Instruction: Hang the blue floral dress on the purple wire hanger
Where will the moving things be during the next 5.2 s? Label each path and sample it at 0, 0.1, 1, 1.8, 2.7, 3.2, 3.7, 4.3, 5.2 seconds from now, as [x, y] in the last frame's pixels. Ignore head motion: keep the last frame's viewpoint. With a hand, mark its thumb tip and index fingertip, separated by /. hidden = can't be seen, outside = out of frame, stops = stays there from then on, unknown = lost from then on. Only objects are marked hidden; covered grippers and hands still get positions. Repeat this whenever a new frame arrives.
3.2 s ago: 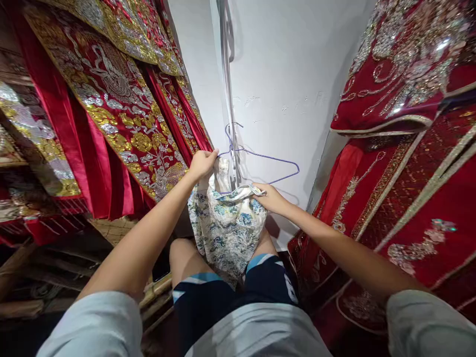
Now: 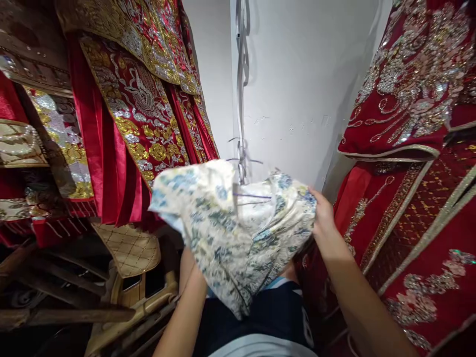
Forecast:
blue floral dress: [234, 233] [249, 226] [230, 222] [245, 215] [242, 222] [250, 219] [254, 235] [250, 266] [241, 228]
purple wire hanger: [247, 183] [266, 165] [238, 179] stops
right hand: [304, 188]/[300, 192] [316, 183]/[312, 186] [245, 229]/[250, 241] [251, 226]/[255, 232] [244, 187]/[253, 193] [254, 223]/[259, 231] [268, 237]/[275, 244] [247, 245]/[242, 240] [268, 193]/[265, 192]

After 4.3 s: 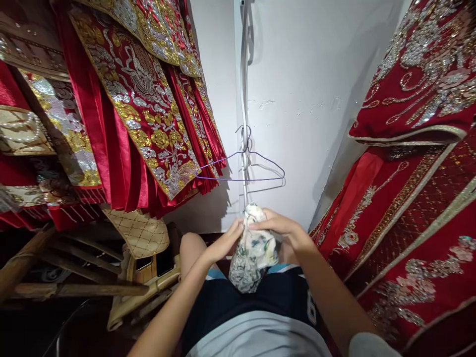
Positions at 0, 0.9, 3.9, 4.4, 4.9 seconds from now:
blue floral dress: [253, 250] [244, 214] [241, 212] [234, 214] [230, 210]
left hand: [245, 229]/[245, 227] [211, 174]/[209, 179] unknown
right hand: [250, 230]/[245, 226] [271, 181]/[269, 180] [283, 223]/[267, 222] [250, 223]/[257, 235] [247, 227]/[248, 241]

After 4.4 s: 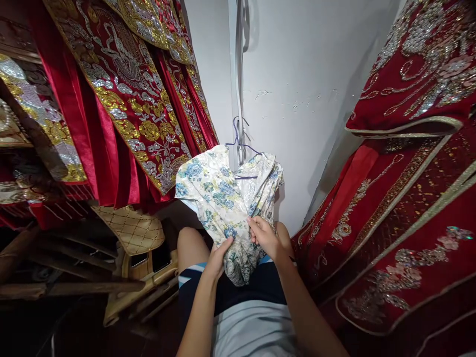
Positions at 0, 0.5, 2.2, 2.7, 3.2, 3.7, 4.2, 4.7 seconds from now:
blue floral dress: [229, 208] [226, 205] [240, 200] [250, 216] [250, 255] [235, 248] [237, 215] [237, 212]
purple wire hanger: [239, 161] [239, 161] [239, 161] [239, 161] [239, 161] [239, 161] [239, 161] [251, 156]
left hand: [236, 235]/[233, 223] [214, 234]/[205, 229] unknown
right hand: [246, 218]/[252, 229] [242, 221]/[244, 235] [238, 201]/[240, 209] [264, 213]/[269, 223] unknown

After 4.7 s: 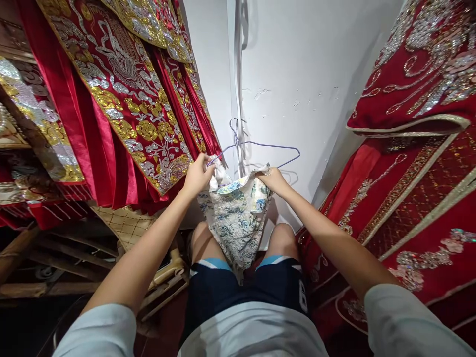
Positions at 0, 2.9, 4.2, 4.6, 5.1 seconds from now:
blue floral dress: [237, 213] [234, 194] [236, 198] [228, 201] [242, 203]
purple wire hanger: [249, 157] [246, 142] [234, 164] stops
left hand: [213, 167]/[212, 163] [195, 179]/[215, 177] [241, 232]/[245, 238] [237, 234]/[239, 238] [244, 158]/[244, 162]
right hand: [256, 175]/[257, 174] [269, 167]/[273, 147] [247, 199]/[249, 209] [247, 153]/[245, 155] [242, 159]/[244, 171]

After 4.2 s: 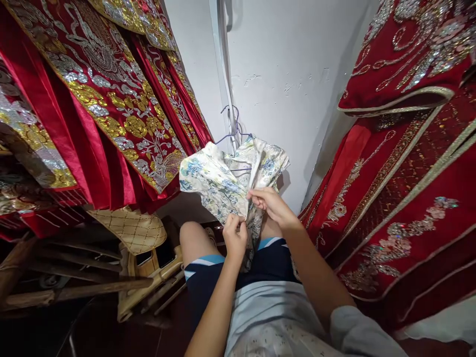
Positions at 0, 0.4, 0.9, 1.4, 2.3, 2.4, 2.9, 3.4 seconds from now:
blue floral dress: [234, 188] [226, 192] [241, 192] [242, 187] [257, 235] [256, 233] [231, 213] [236, 202]
left hand: [241, 220]/[246, 225] [238, 223]/[240, 226] [239, 147]/[239, 151] [192, 166]/[196, 171] [250, 198]/[250, 197] [248, 205]/[251, 203] [204, 210]/[197, 219] [200, 176]/[196, 185]
right hand: [246, 188]/[248, 197] [242, 143]/[240, 144] [237, 149]/[240, 161] [240, 192]/[241, 201] [249, 206]/[243, 214] [246, 218]/[242, 216] [245, 166]/[243, 166] [259, 165]/[260, 167]

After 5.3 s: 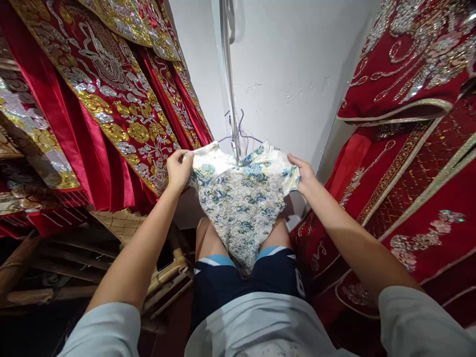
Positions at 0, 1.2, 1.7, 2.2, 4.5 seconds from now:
blue floral dress: [240, 198] hidden [231, 208] [223, 204] [251, 202]
purple wire hanger: [238, 147] hidden hidden [227, 159] [227, 159]
right hand: [284, 150]/[272, 157] [277, 211]/[258, 215] [256, 212]/[254, 219] [243, 207]/[248, 219] [246, 214]/[250, 224]

